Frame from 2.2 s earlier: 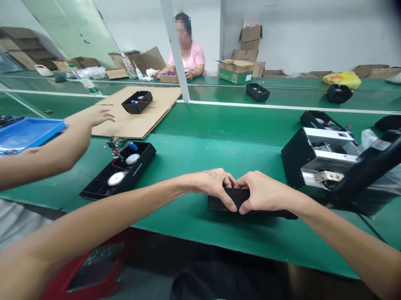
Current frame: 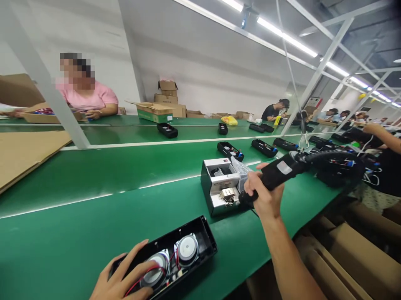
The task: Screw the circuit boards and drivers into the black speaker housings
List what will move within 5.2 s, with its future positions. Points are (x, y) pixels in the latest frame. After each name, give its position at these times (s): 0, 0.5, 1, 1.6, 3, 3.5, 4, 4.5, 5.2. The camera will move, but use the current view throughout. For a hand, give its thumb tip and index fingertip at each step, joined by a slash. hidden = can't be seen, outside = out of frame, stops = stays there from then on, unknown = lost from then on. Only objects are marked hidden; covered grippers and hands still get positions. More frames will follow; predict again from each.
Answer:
black electric screwdriver: (274, 175) (242, 185) (226, 238) (207, 228) (218, 218) (248, 201) (247, 170) (243, 166) (195, 240)
right hand: (249, 174)/(257, 171) (223, 186)/(230, 181) (239, 232)/(241, 221) (201, 233)/(205, 225) (187, 237)/(201, 213) (233, 199)/(240, 199) (229, 171)/(238, 177) (225, 170)/(234, 165) (200, 235)/(208, 207)

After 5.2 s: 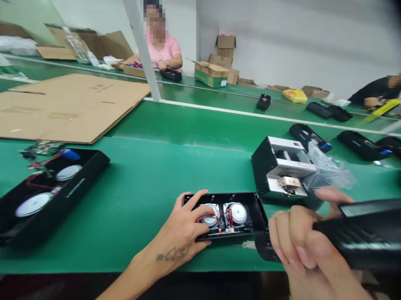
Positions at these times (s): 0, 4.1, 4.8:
black speaker housing: (223, 216) (231, 129) (231, 129)
black speaker housing: (53, 193) (176, 216) (225, 241)
black electric screwdriver: (335, 238) (310, 175) (310, 175)
left hand: (210, 238)/(207, 236) (157, 212)/(162, 200) (194, 256)/(202, 237)
right hand: (313, 226)/(324, 194) (204, 213)/(209, 192) (225, 216)/(197, 211)

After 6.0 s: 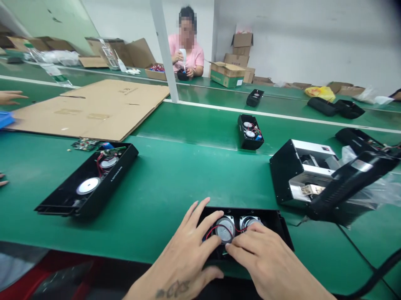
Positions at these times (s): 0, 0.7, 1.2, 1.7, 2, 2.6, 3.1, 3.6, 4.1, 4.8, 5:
black speaker housing: (239, 233) (241, 231) (241, 231) (237, 216) (238, 219) (241, 215) (241, 214) (240, 212) (240, 209) (239, 212) (238, 213)
left hand: (217, 267)/(223, 244) (217, 252)/(221, 252) (218, 255)/(223, 248) (226, 228)/(216, 220) (228, 237)/(214, 219) (228, 233)/(221, 223) (229, 233)/(221, 222) (229, 227)/(221, 218) (229, 223)/(219, 212) (229, 226)/(221, 216) (229, 228)/(223, 219)
right hand: (242, 248)/(223, 249) (251, 263)/(227, 249) (250, 253)/(231, 251) (239, 225)/(231, 219) (237, 229)/(232, 221) (232, 226)/(235, 223) (231, 224)/(228, 216) (230, 223)/(233, 215) (230, 220)/(239, 211) (231, 222)/(239, 216) (230, 223)/(236, 220)

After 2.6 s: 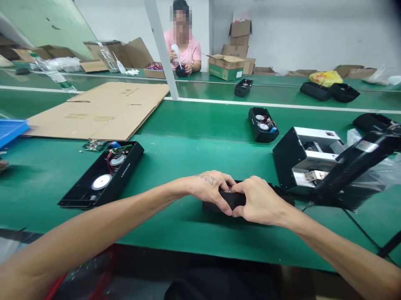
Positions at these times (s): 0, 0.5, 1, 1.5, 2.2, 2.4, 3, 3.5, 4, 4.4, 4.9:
black speaker housing: (244, 202) (244, 202) (243, 200) (243, 196) (243, 199) (241, 200) (242, 202) (244, 201) (247, 216) stops
black electric screwdriver: (352, 165) (352, 165) (352, 165) (352, 165) (352, 165) (352, 165) (352, 165) (352, 165) (354, 164) (391, 185) outside
left hand: (233, 218)/(226, 210) (233, 218)/(226, 209) (233, 213)/(225, 205) (233, 209)/(224, 200) (233, 212)/(225, 203) (233, 214)/(227, 207) (234, 214)/(228, 206) (233, 221)/(227, 211) (230, 238)/(224, 233) (230, 237)/(222, 232) (234, 240)/(228, 235)
right hand: (236, 213)/(239, 210) (235, 211)/(232, 204) (234, 210)/(237, 203) (234, 207)/(242, 199) (235, 209)/(242, 203) (235, 210)/(240, 207) (230, 211)/(238, 203) (234, 213)/(231, 204) (333, 166)/(352, 160) (352, 176)/(368, 180) (360, 144)/(380, 150)

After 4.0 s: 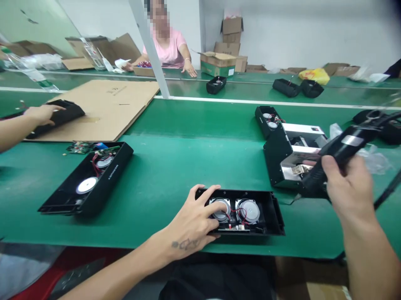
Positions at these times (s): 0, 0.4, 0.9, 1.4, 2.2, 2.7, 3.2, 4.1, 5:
black electric screwdriver: (335, 158) (381, 175) outside hidden (374, 217) (366, 213) (359, 210) outside (274, 206)
left hand: (221, 235)/(215, 231) (221, 234)/(213, 230) (225, 237)/(219, 233) (224, 236)/(217, 233) (225, 239)/(216, 232) (226, 238)/(218, 233) (226, 237)/(218, 232) (236, 240)/(225, 231) (232, 232)/(230, 229)
right hand: (317, 160)/(333, 155) (331, 170)/(346, 173) (338, 139)/(356, 144) (372, 222)/(389, 206) (311, 215)/(320, 205) unknown

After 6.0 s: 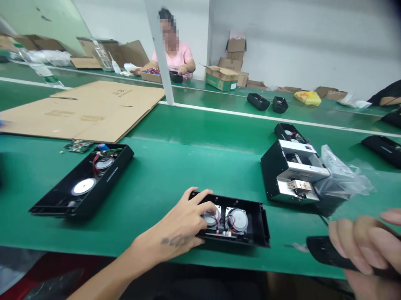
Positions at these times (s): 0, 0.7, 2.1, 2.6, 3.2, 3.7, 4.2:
black electric screwdriver: hidden (351, 231) (352, 218) (347, 217) (346, 216) (340, 225) (332, 239)
small green circuit board: (221, 232) hidden hidden (225, 242) (228, 241) (228, 240) (225, 243)
left hand: (207, 241)/(204, 235) (234, 242)/(234, 238) (232, 235)/(236, 237) (224, 239)/(234, 241) (227, 238)/(236, 243) (225, 239)/(237, 240) (220, 249)/(233, 243)

